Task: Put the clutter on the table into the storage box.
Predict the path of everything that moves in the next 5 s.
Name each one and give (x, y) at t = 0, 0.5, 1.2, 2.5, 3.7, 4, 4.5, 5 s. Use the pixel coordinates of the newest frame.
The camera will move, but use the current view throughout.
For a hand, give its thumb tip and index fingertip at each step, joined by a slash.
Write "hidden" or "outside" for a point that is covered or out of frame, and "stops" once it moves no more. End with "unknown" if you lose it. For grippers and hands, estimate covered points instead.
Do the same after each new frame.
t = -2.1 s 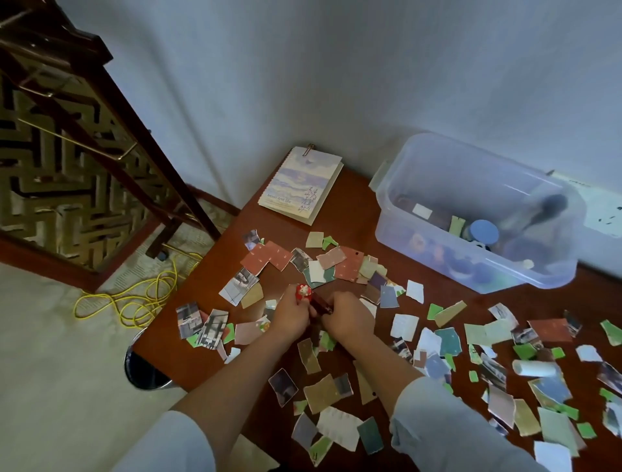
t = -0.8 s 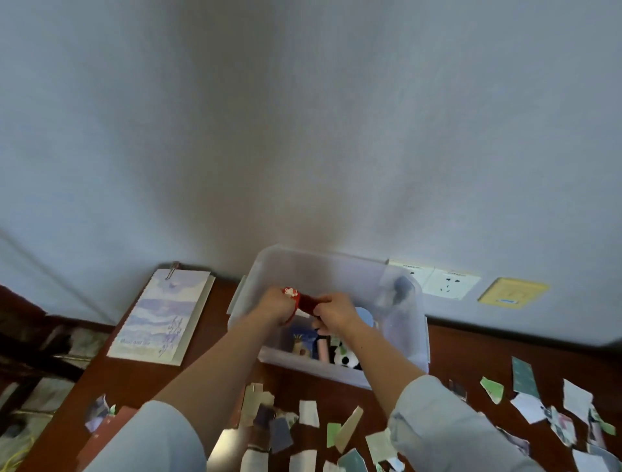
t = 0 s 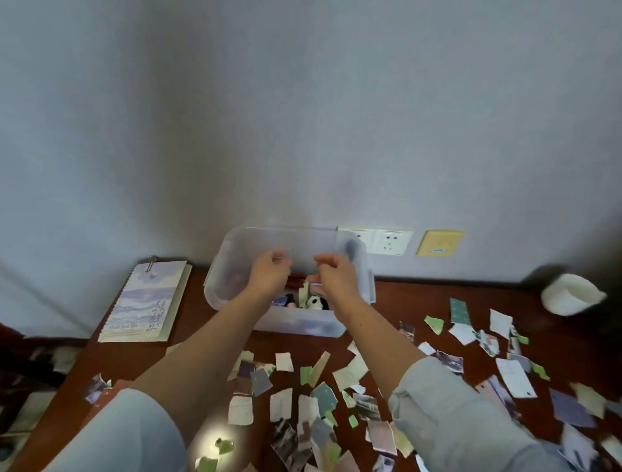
small white tube: (395, 386) (395, 386) (402, 383) outside (377, 436) (318, 348) (260, 273) (263, 289)
pearl hair clip: hidden hidden outside outside (429, 447) (367, 344) (288, 264) (272, 282)
left hand: (286, 261)/(285, 254) (371, 334)/(377, 326) (406, 394)/(410, 370) outside (391, 444)/(386, 432) (326, 350)/(327, 352) (262, 265)/(266, 259) (253, 248)/(261, 267)
right hand: (324, 270)/(315, 259) (418, 349)/(407, 338) (439, 400)/(427, 390) outside (428, 444)/(417, 435) (370, 345)/(361, 350) (293, 266)/(287, 267) (283, 281)/(275, 279)

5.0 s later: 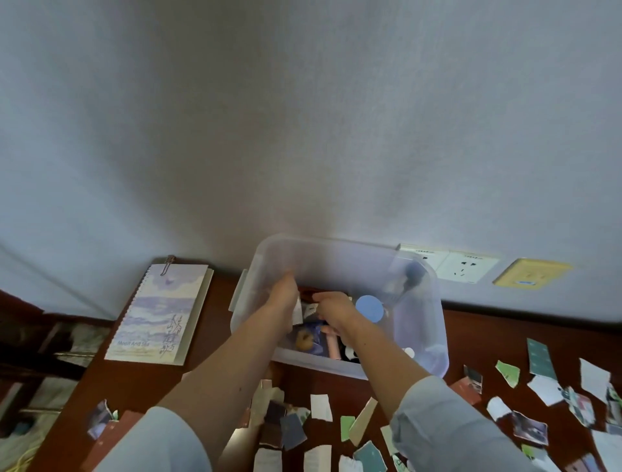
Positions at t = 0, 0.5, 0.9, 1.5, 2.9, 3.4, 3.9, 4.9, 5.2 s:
round gold glitter compact: outside outside outside outside outside outside outside outside (494, 458)
pale blue earbud case: outside outside outside outside outside outside outside outside (522, 450)
left hand: (289, 264)/(296, 282) (333, 296)/(347, 293) (458, 428)/(472, 428) outside outside outside outside outside (477, 451)/(482, 442)
right hand: (325, 309)/(313, 303) (390, 325)/(377, 312) (516, 469)/(506, 453) outside outside outside outside outside (559, 461)/(546, 460)

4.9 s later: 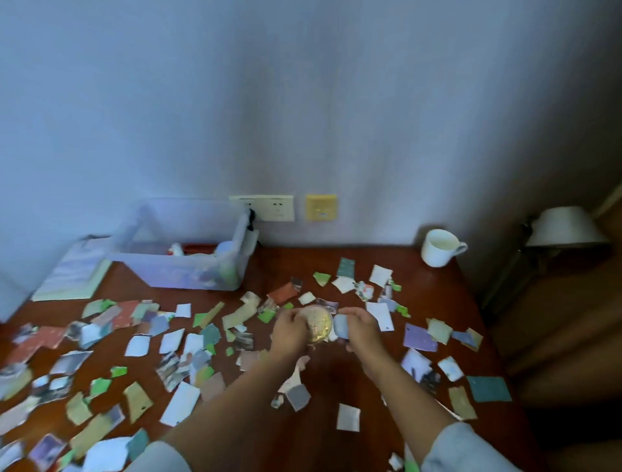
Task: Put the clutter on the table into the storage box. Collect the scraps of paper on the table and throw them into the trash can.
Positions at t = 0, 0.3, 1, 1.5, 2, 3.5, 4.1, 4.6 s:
round gold glitter compact: (315, 322) (240, 286) (165, 243) hidden hidden hidden hidden hidden
pale blue earbud case: (341, 326) (272, 289) (189, 256) hidden hidden hidden hidden hidden
bunch of white, grey and green paper scraps: (348, 417) hidden hidden hidden hidden (346, 417) (345, 420) (391, 428)
bunch of dark, white and tan paper scraps: outside outside outside outside outside outside outside (352, 456)
left hand: (299, 315)/(305, 315) (224, 279)/(234, 278) (158, 234)/(175, 230) (166, 257)/(178, 247) (143, 244)/(153, 235) (328, 463)/(331, 443) outside/(334, 458) (353, 455)/(355, 458)
right hand: (350, 317)/(337, 315) (275, 281)/(262, 278) (180, 246)/(182, 241) (185, 258)/(186, 263) (179, 239)/(167, 236) (341, 432)/(345, 402) (344, 423)/(348, 409) (385, 425)/(391, 441)

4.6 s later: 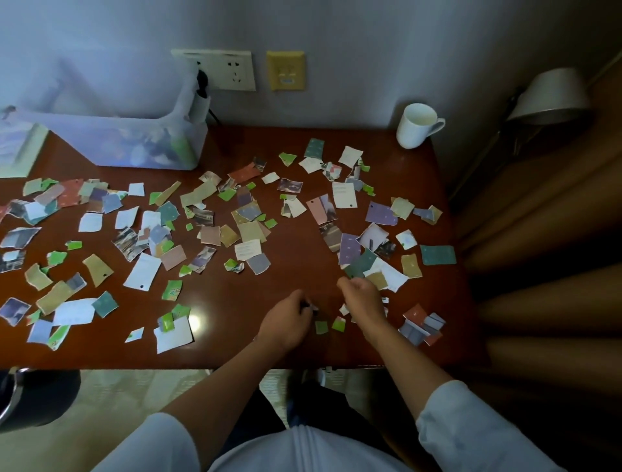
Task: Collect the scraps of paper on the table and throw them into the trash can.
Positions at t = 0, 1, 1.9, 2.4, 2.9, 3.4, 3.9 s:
bunch of white, grey and green paper scraps: (344, 284) (361, 307) (361, 313) (377, 311) (377, 310) (373, 307) (412, 281)
bunch of dark, white and tan paper scraps: (307, 306) (322, 316) (342, 303) (351, 282) (363, 284) (365, 279) (391, 273)
left hand: (307, 305)/(309, 307) (332, 318)/(323, 318) (348, 307)/(346, 300) (354, 288)/(357, 292) (371, 283)/(368, 291) (358, 277)/(370, 284) (390, 270)/(390, 264)
right hand: (339, 282)/(343, 294) (354, 310)/(360, 317) (358, 313)/(363, 308) (384, 305)/(382, 302) (382, 310)/(391, 294) (379, 305)/(382, 302) (414, 286)/(414, 281)

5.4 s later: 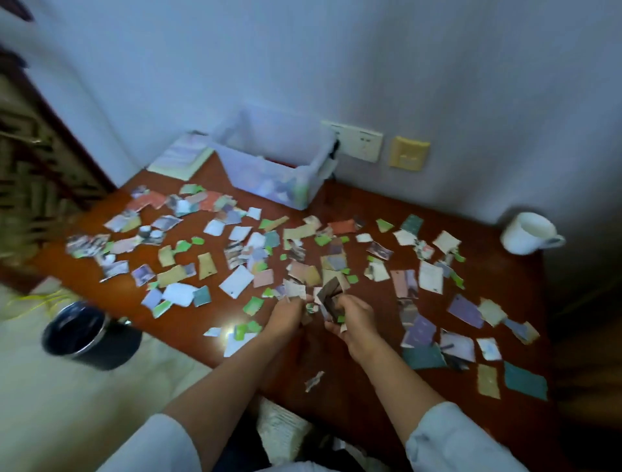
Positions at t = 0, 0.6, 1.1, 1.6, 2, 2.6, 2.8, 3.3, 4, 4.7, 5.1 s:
bunch of white, grey and green paper scraps: (330, 297) (128, 279) outside outside (35, 301) (48, 307) (48, 307) hidden hidden hidden hidden
bunch of dark, white and tan paper scraps: (295, 292) (82, 284) outside outside outside (37, 309) (37, 309) hidden hidden hidden hidden
left hand: (306, 303)/(317, 305) (92, 290)/(102, 285) outside outside (6, 307)/(5, 307) (18, 308)/(28, 309) outside outside (48, 268)/(56, 272) (221, 374)/(232, 376) (306, 382)/(314, 368)
right hand: (336, 306)/(330, 301) (130, 280)/(125, 278) outside outside (33, 302)/(38, 302) (48, 301)/(43, 302) (10, 282)/(2, 283) outside (52, 301)/(60, 291) (232, 433)/(241, 421) (314, 414)/(322, 402)

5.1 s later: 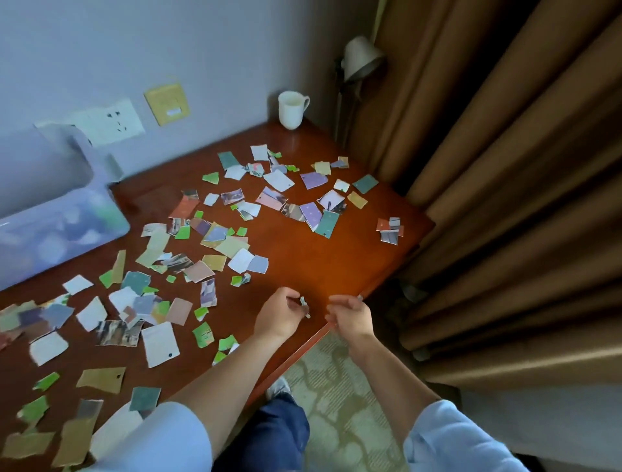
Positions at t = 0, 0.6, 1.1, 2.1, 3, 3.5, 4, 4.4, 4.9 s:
bunch of red and pale paper scraps: (304, 307) (320, 291) (349, 227) (385, 233) (359, 199) (333, 167) (319, 168) (322, 172) (329, 177)
bunch of blue-grey and tan paper scraps: (391, 231) (391, 231) (390, 226) (388, 214) (375, 183) (346, 162) (337, 171) (338, 165) (346, 174)
left hand: (309, 305)/(300, 295) (323, 281)/(318, 280) (356, 228)/(364, 226) (389, 235)/(376, 213) (357, 191)/(358, 193) (328, 159)/(339, 160) (325, 159)/(309, 158) (322, 163)/(317, 165) (319, 165)/(326, 165)
right hand: (334, 309)/(329, 299) (343, 268)/(335, 261) (390, 224)/(386, 217) (393, 206)/(401, 204) (375, 171)/(382, 175) (353, 153)/(350, 153) (340, 160)/(343, 154) (340, 153)/(344, 152) (351, 162)/(346, 166)

